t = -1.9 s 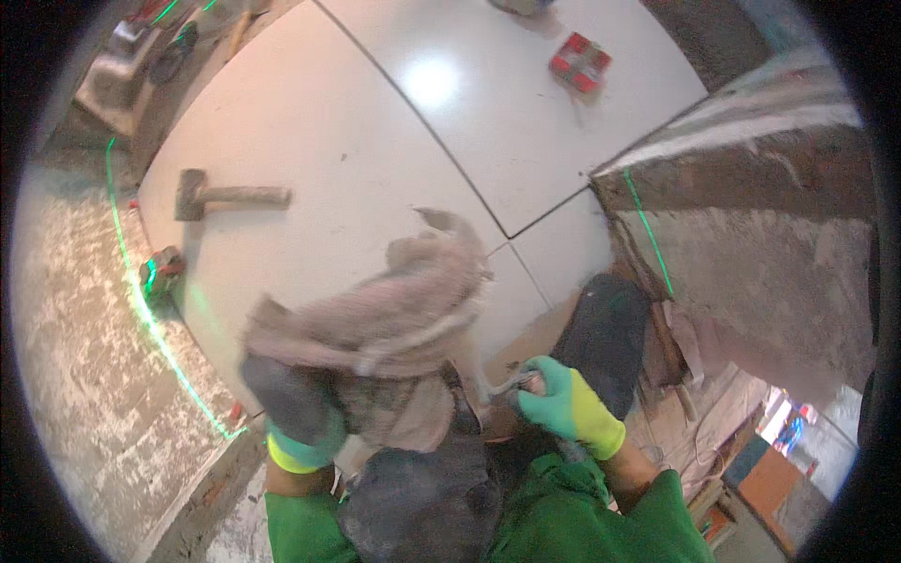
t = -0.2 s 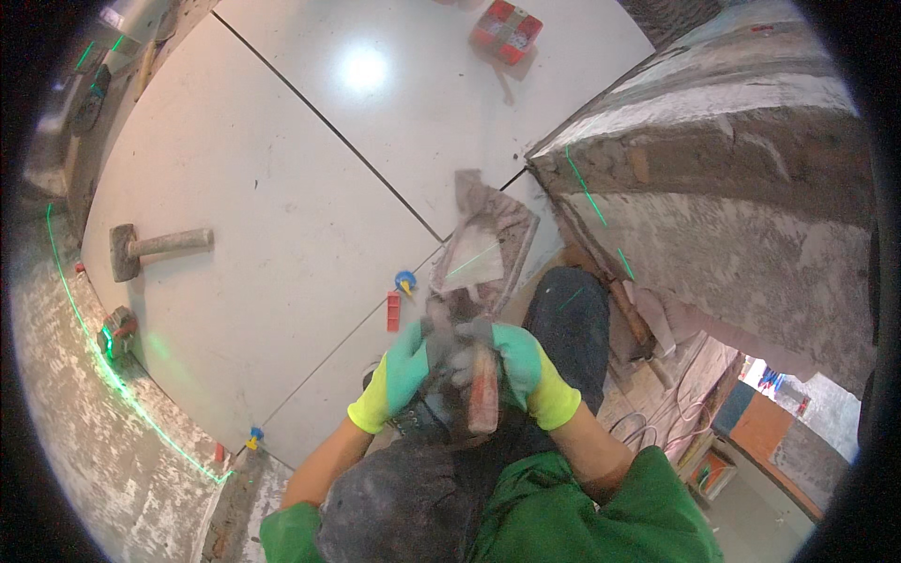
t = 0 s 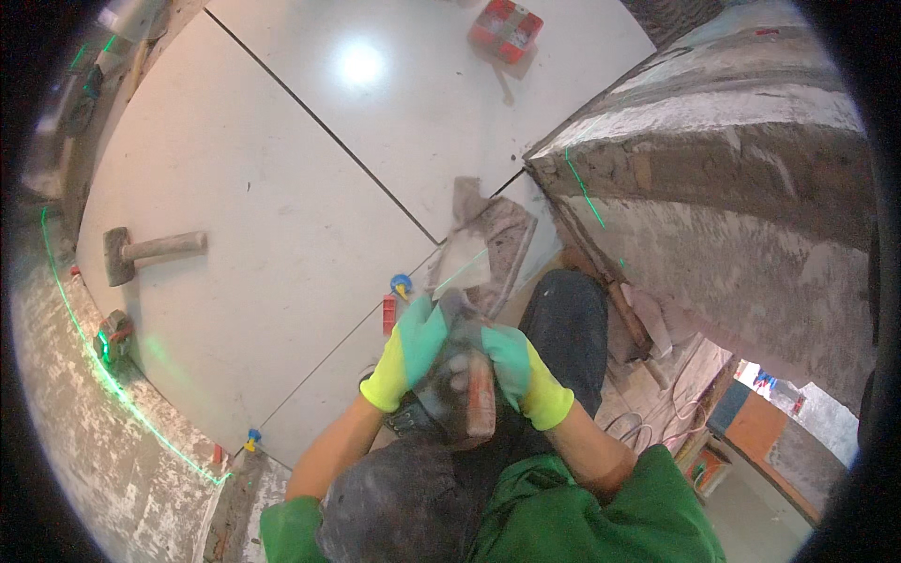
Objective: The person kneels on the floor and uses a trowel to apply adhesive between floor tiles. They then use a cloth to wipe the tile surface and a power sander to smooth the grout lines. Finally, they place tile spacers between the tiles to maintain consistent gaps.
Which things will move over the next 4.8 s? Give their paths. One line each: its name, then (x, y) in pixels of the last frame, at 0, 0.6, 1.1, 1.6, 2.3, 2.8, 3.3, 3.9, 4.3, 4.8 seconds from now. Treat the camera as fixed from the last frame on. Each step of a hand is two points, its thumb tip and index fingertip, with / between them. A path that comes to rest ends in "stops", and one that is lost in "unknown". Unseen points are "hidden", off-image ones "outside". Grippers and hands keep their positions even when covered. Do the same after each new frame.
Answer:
grey-brown cloth rag: (496, 260) (486, 227) (459, 267) (521, 223) (529, 219) (568, 255) (476, 276) (450, 249) (452, 253) (434, 235)
wooden-handled trowel: (476, 345) (535, 296) (576, 255) (521, 278) (562, 323) (612, 362) (521, 279) (517, 263) (522, 272) (502, 248)
left hand: (443, 306)/(446, 298) (512, 253)/(483, 244) (543, 210)/(530, 210) (515, 237)/(502, 203) (508, 260)/(491, 198) (531, 330)/(516, 314) (503, 334)/(496, 334) (475, 276)/(484, 247) (486, 277)/(488, 262) (455, 239)/(448, 235)
right hand: (472, 327)/(453, 331) (529, 278)/(507, 285) (568, 240)/(557, 245) (518, 271)/(510, 266) (552, 350)/(560, 322) (591, 368)/(600, 334) (514, 285)/(514, 294) (520, 277)/(520, 263) (565, 319)/(557, 273) (546, 292)/(539, 257)

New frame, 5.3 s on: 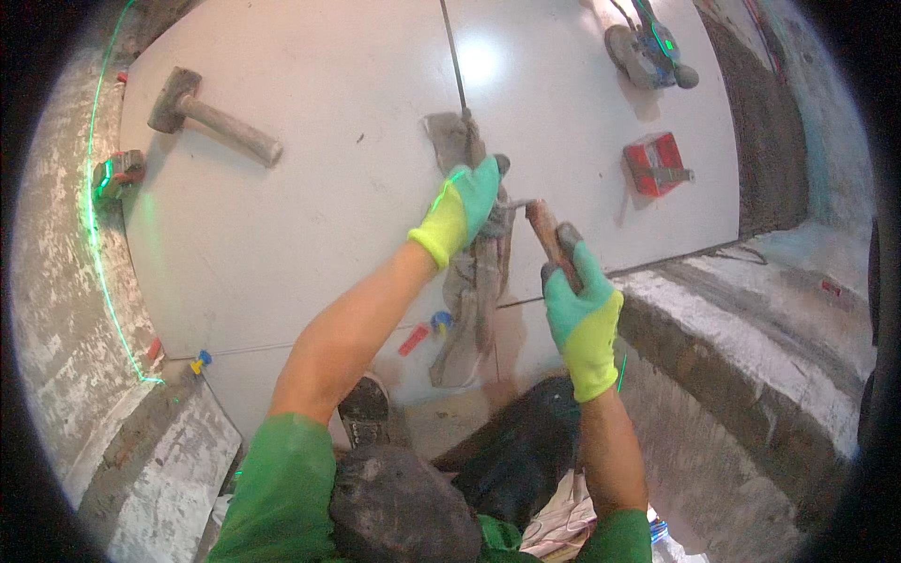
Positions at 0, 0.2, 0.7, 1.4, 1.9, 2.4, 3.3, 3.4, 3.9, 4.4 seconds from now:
grey-brown cloth rag: (479, 253) (476, 219) (456, 124) (460, 73) hidden (252, 200) stops
wooden-handled trowel: (538, 218) (529, 134) (497, 2) outside hidden hidden (554, 485) (547, 493) (532, 489) (538, 459)
left hand: (494, 176)/(499, 177) (473, 101)/(478, 124) (375, 67)/(353, 36) (385, 95)/(360, 60) (389, 93)/(365, 63) (390, 71)/(364, 43) (493, 265)/(519, 203) (512, 281)/(541, 215) (578, 234)/(577, 194) (299, 285)/(289, 253)
right hand: (558, 269)/(568, 233) (550, 182)/(560, 150) (519, 25)/(526, 10) outside unknown

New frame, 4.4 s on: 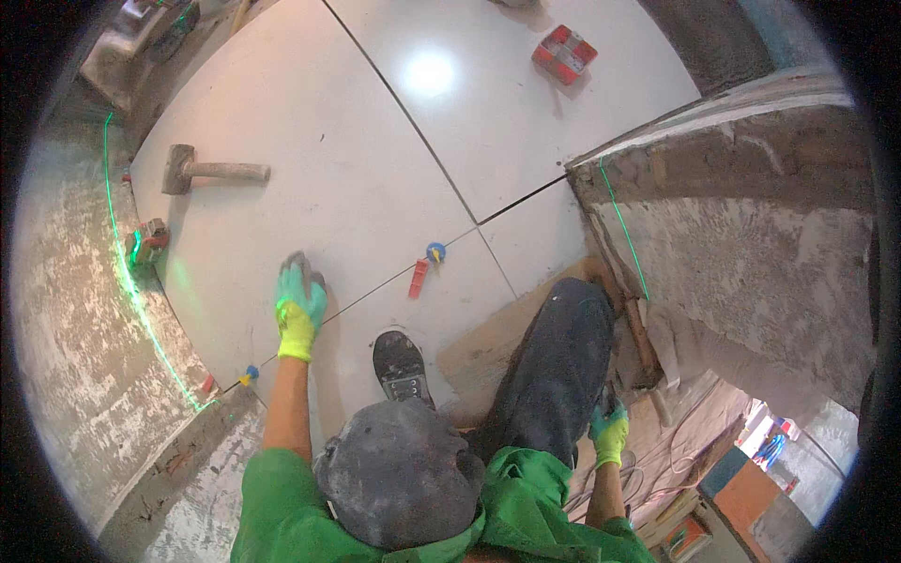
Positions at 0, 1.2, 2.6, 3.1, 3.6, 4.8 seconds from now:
red box of tile spacers: (563, 55) (563, 55) (562, 52) (370, 73) (211, 146) (211, 146)
blue cordless tile vibrator (sander-like power tool): outside outside outside outside outside (522, 34)
left hand: (316, 277)/(301, 255) (366, 381)/(350, 363) (422, 229)/(419, 197) (420, 242)/(414, 215) (417, 116)/(412, 89) outside
right hand: (601, 407)/(613, 398) (767, 331)/(765, 305) (576, 86)/(580, 74) (396, 107)/(395, 104) outside (524, 15)/(529, 47)

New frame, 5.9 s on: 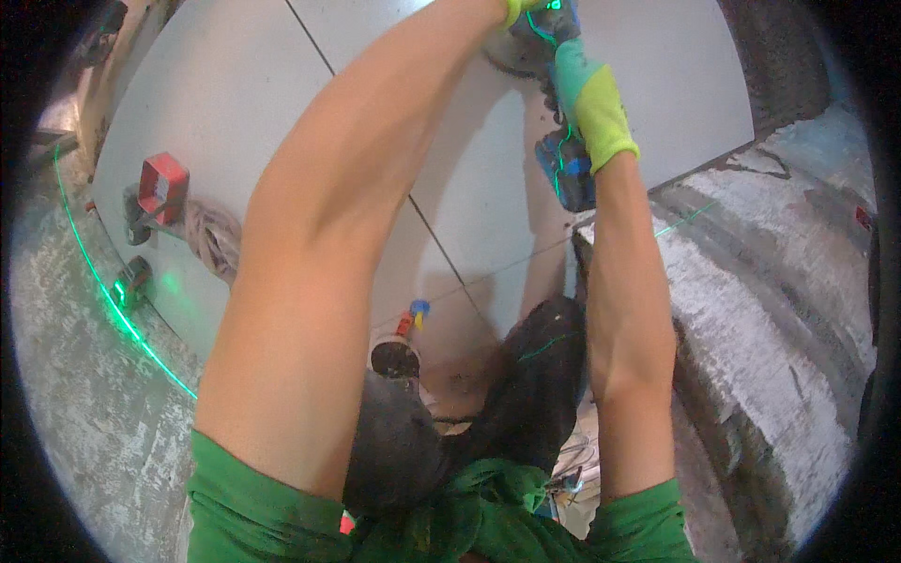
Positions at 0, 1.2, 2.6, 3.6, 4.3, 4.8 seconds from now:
blue cordless tile vibrator (sander-like power tool): (555, 70) (524, 93) (519, 156) (516, 156) (503, 155) (494, 154)
left hand: outside (548, 4)/outside (408, 43)/(382, 4) (370, 59)/(348, 25) (433, 249)/(453, 219) (428, 255)/(446, 225)
right hand: (563, 37)/(550, 87) (537, 88)/(517, 123) (537, 184)/(533, 201) (534, 187)/(533, 201) (515, 163)/(506, 179) (483, 174)/(495, 184)

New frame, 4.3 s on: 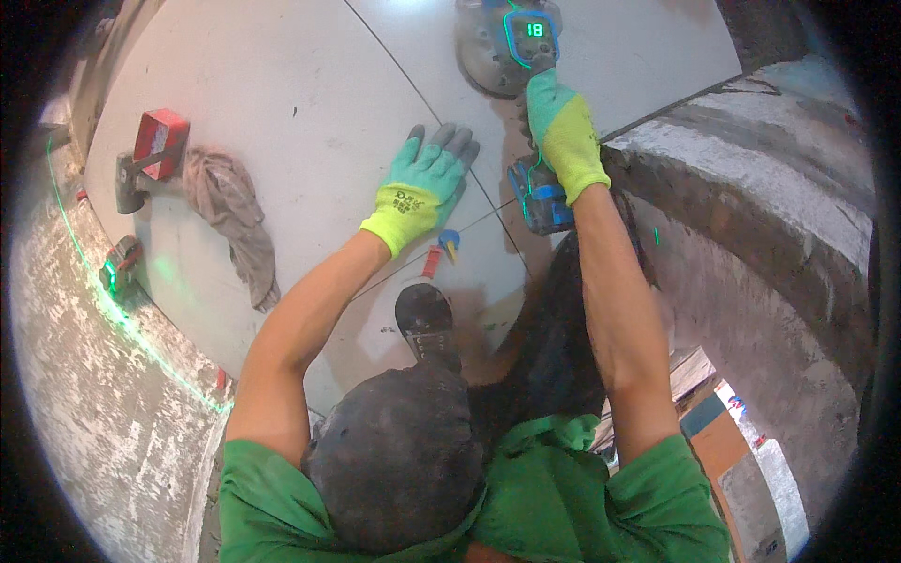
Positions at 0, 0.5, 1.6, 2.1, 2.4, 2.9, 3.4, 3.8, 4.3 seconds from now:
blue cordless tile vibrator (sander-like power tool): (521, 70) (512, 70) outside stops
left hand: (456, 180)/(476, 143) (450, 189)/(467, 153) (433, 183)/(461, 145) (435, 189)/(462, 150) (455, 121)/(470, 79) (471, 193)/(478, 156) (355, 310)/(326, 290) (378, 332)/(335, 305) (322, 356)/(297, 336)
right hand: (534, 77)/(524, 102) (505, 88)/(513, 107) (476, 242)/(474, 231) (707, 341)/(700, 318) (703, 383)/(694, 369) (684, 291)/(679, 286) (686, 253)/(682, 249) (716, 323)/(713, 316) (721, 290)/(711, 290)

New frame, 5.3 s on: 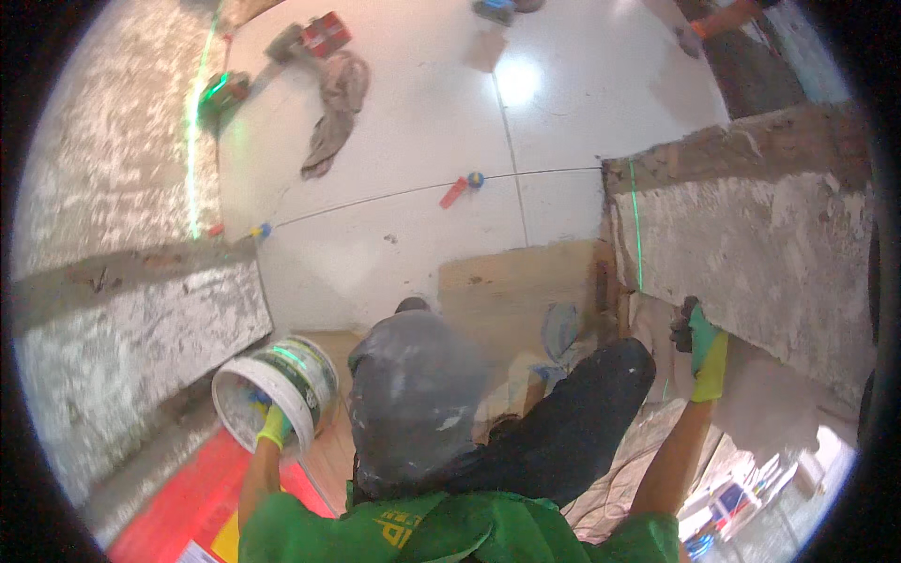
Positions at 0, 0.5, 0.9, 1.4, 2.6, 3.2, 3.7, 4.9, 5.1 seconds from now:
small black and orange tool: hidden hidden hidden (205, 427) (400, 131) (395, 128) (397, 133) (375, 103) (441, 113)
left hand: (293, 410)/(291, 401) (291, 397)/(294, 392) (266, 381)/(271, 376) (203, 409)/(200, 401) (396, 136)/(393, 127) (390, 134)/(389, 126) (388, 137)/(388, 129) (378, 111)/(378, 104) (437, 122)/(439, 109)
right hand: (692, 300)/(683, 309) (690, 303)/(679, 307) (681, 294)/(676, 306) (677, 289)/(670, 312) (584, 467)/(577, 464) (606, 436)/(597, 433) (636, 344)/(624, 347) (584, 215)/(593, 207) (544, 155)/(548, 143)

